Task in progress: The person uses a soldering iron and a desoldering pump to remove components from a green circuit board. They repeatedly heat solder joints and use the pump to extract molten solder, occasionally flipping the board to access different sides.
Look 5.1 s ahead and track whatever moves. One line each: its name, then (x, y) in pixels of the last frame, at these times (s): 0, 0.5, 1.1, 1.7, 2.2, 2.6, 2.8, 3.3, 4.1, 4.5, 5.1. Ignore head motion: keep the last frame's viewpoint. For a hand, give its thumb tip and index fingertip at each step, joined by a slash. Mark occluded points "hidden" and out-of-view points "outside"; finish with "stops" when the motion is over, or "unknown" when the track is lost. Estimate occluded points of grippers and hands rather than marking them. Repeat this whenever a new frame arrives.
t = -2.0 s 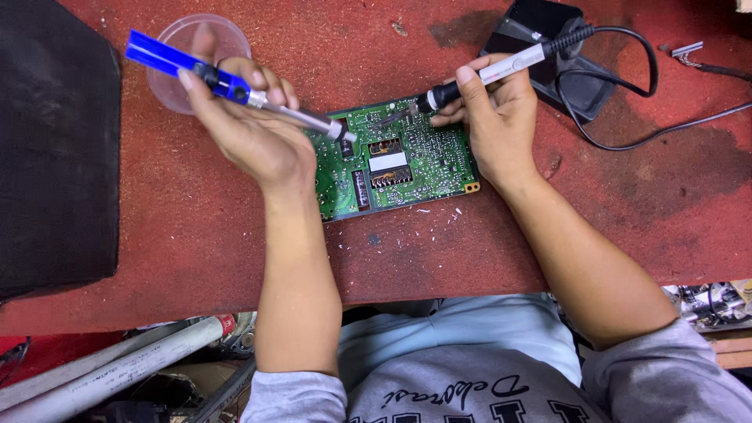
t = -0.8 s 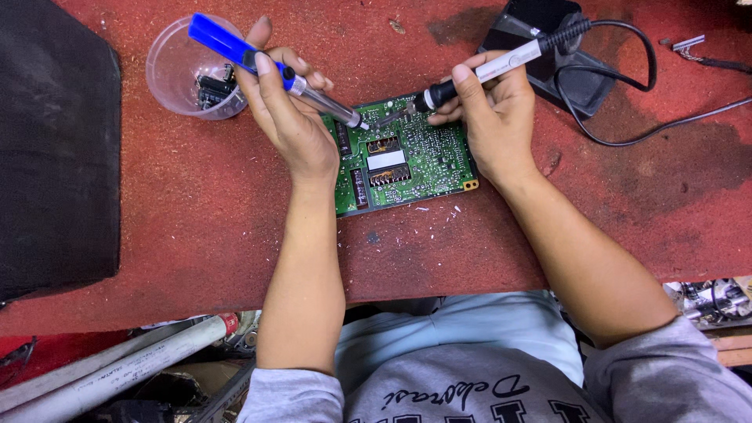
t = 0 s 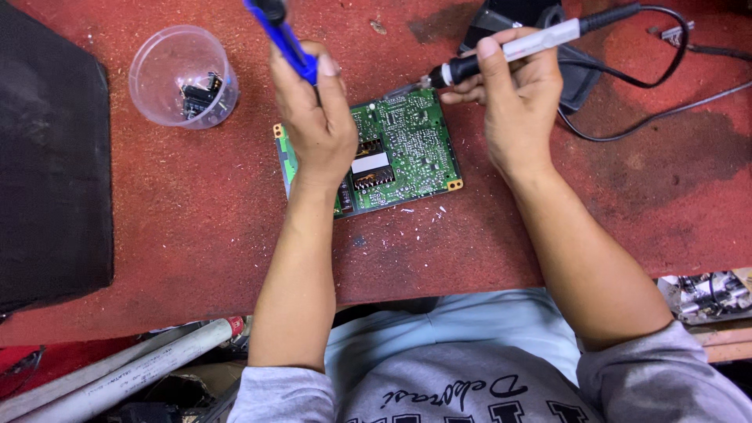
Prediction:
blue and silver desoldering pump: (310, 71) (218, 89) (182, 103) (241, 58) (192, 93) (225, 90) (208, 91) (200, 126) (180, 137) (183, 118) (164, 105)
white and black soldering iron: (508, 52) (454, 77) (479, 60) (502, 51) (482, 71) (506, 57) (509, 55) (492, 72) (498, 68) stops
left hand: (323, 62)/(315, 43) (194, 72)/(165, 46) (142, 85)/(142, 64) (249, 54)/(248, 37) (174, 85)/(166, 63) (215, 83)/(207, 58) (193, 86)/(183, 59) (107, 140)/(207, 122) (92, 138)/(209, 102) (142, 90)/(90, 44) (146, 102)/(119, 51)
right hand: (485, 46)/(499, 41) (425, 80)/(438, 72) (460, 54)/(469, 52) (483, 44)/(495, 41) (472, 59)/(478, 68) (499, 41)/(497, 48) (494, 43)/(505, 41) (474, 64)/(482, 63) (486, 55)/(493, 58) stops

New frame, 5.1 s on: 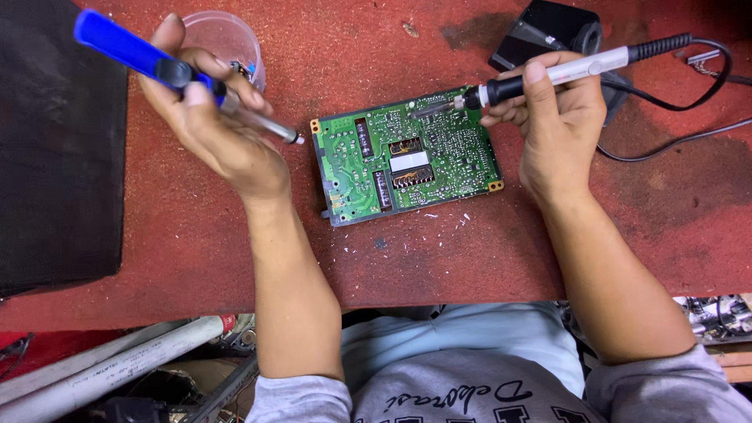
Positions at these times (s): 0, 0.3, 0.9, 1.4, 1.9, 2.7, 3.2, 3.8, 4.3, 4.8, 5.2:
blue and silver desoldering pump: (211, 90) (202, 68) (222, 87) (229, 88) (232, 88) (301, 101) (298, 98) (320, 142) (306, 214) (301, 197) (279, 183)
white and black soldering iron: (546, 76) (547, 76) (525, 85) (525, 87) (521, 88) (532, 83) (516, 90) (528, 84) (519, 121) (474, 154) (481, 119)
green circuit board: (408, 157) (408, 157) (408, 157) (408, 157) (408, 157) (408, 157) (408, 157) (408, 157) (408, 152) (415, 134) (409, 118)
left hand: (196, 86)/(172, 30) (193, 57)/(145, 20) (167, 89)/(237, 54) (198, 72)/(255, 72) (211, 66)/(261, 72) (344, 85)/(311, 101) (331, 74)/(311, 98) (384, 171)/(336, 145) (338, 209)/(325, 193) (340, 172)/(333, 174) (310, 136)/(309, 139)
right hand: (533, 67)/(537, 66) (524, 71)/(540, 63) (497, 84)/(514, 75) (497, 85)/(512, 77) (493, 88)/(510, 78) (504, 82)/(520, 74) (487, 91)/(504, 79) (499, 85)/(516, 75) (475, 124)/(499, 99) (441, 170)/(447, 145) (444, 124)/(446, 108)

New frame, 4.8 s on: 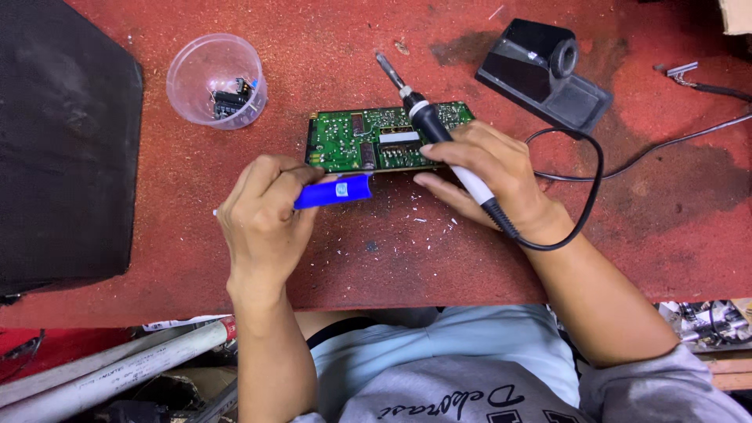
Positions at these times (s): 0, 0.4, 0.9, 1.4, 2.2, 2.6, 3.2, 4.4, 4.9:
blue and silver desoldering pump: (291, 199) (270, 185) (365, 181) (250, 185) (237, 105) (256, 99) (255, 104) (275, 93) (249, 81)
white and black soldering iron: (449, 157) (454, 126) (443, 44) (454, 100) (506, 112) (508, 106) (513, 108) (526, 90) (529, 87)
green circuit board: (394, 140) (386, 125) (362, 89) (378, 120) (388, 158) stops
left hand: (328, 176)/(321, 177) (299, 143)/(297, 145) (383, 184)/(383, 138) (271, 141)/(280, 154) (185, 73)/(254, 74) (214, 64)/(289, 72) (220, 63)/(292, 83) (251, 72)/(283, 67) (209, 77)/(246, 59)
right hand: (420, 173)/(423, 150) (421, 131)/(421, 116) (400, 59)/(416, 28) (411, 121)/(426, 83) (476, 134)/(493, 96) (494, 124)/(492, 91) (503, 127)/(503, 93) (515, 77)/(514, 89) (518, 75)/(512, 83)

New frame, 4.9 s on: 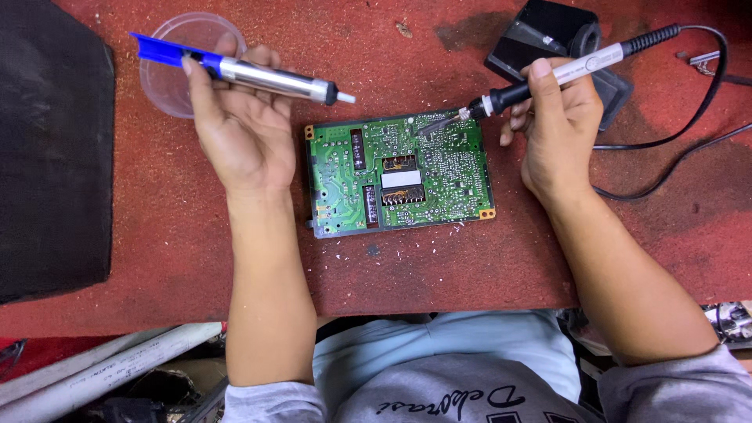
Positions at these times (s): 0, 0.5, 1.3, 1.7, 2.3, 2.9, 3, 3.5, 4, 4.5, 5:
blue and silver desoldering pump: (235, 71) (216, 102) (228, 100) (233, 98) (250, 89) (272, 88) (273, 87) (277, 87) (282, 88) (293, 88) (295, 88)
white and black soldering iron: (550, 80) (544, 83) (538, 85) (532, 90) (540, 91) (541, 89) (544, 88) (532, 92) (529, 95) (521, 138) (521, 139)
left hand: (188, 67)/(230, 45) (124, 112)/(199, 92) (161, 88)/(226, 87) (164, 86)/(232, 82) (184, 80)/(254, 72) (220, 78)/(283, 66) (220, 77)/(285, 66) (226, 76)/(290, 69) (230, 76)/(294, 71) (247, 77)/(309, 72) (247, 77)/(310, 74)
right hand: (539, 66)/(531, 74) (529, 71)/(526, 80) (523, 75)/(524, 82) (514, 81)/(520, 86) (511, 82)/(526, 85) (509, 83)/(525, 88) (514, 81)/(529, 84) (504, 84)/(517, 87) (497, 90)/(514, 89) (479, 133)/(492, 133) (479, 133)/(491, 131)

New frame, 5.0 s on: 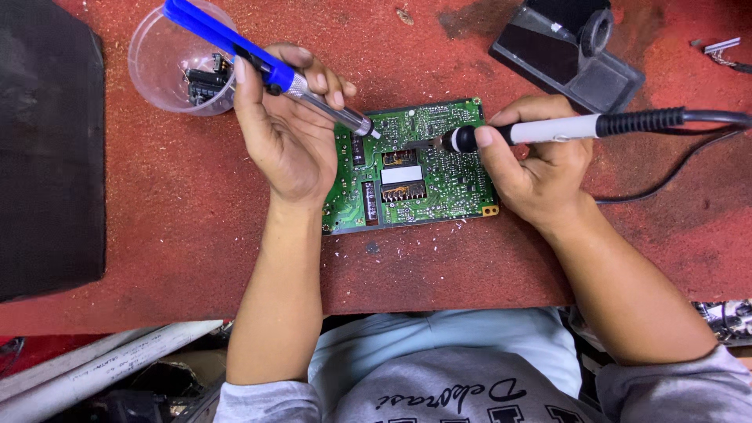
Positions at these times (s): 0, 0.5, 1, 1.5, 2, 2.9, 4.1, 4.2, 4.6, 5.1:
blue and silver desoldering pump: (289, 80) (289, 79) (290, 80) (290, 81) (318, 85) (331, 86) (329, 81) (308, 73) (303, 72) (295, 98)
white and black soldering iron: (529, 133) (528, 131) (529, 130) (529, 130) (530, 129) (526, 128) (579, 111) (553, 121) (533, 126) (531, 127)
left hand: (237, 68)/(305, 65) (241, 68)/(305, 64) (241, 70)/(306, 64) (240, 70)/(307, 63) (277, 72)/(338, 71) (298, 76)/(350, 71) (334, 77)/(350, 45) (291, 71)/(324, 34) (272, 68)/(317, 31) (216, 95)/(313, 105)
right hand: (485, 126)/(497, 124) (482, 125)/(495, 126) (484, 125)/(496, 127) (482, 124)/(495, 128) (484, 124)/(497, 125) (481, 125)/(495, 125) (528, 101)/(546, 98) (503, 114)/(518, 108) (488, 120)/(499, 131) (483, 123)/(495, 130)

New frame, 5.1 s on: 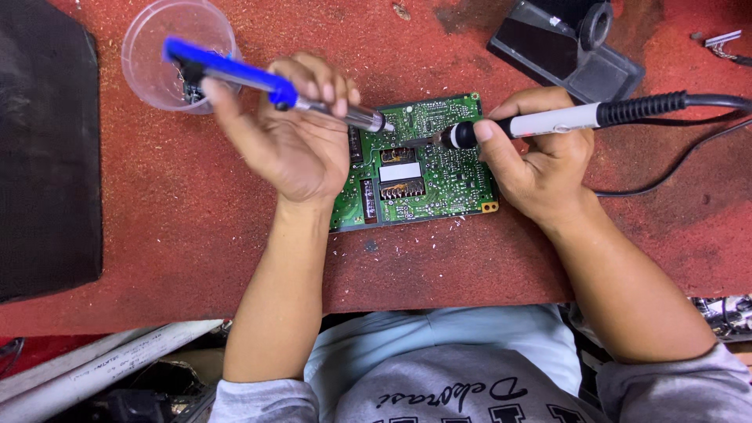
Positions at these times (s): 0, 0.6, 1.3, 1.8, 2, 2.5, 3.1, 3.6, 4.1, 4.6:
blue and silver desoldering pump: (289, 95) (251, 119) (257, 94) (296, 82) (312, 84) (322, 85) (327, 85) (294, 80) (315, 85) (322, 86)
left hand: (208, 93)/(308, 103) (134, 125)/(275, 138) (192, 74)/(242, 15) (245, 73)/(307, 42) (263, 73)/(323, 47) (280, 72)/(333, 49) (285, 75)/(338, 50) (244, 72)/(302, 44) (271, 73)/(325, 47) (279, 74)/(333, 49)

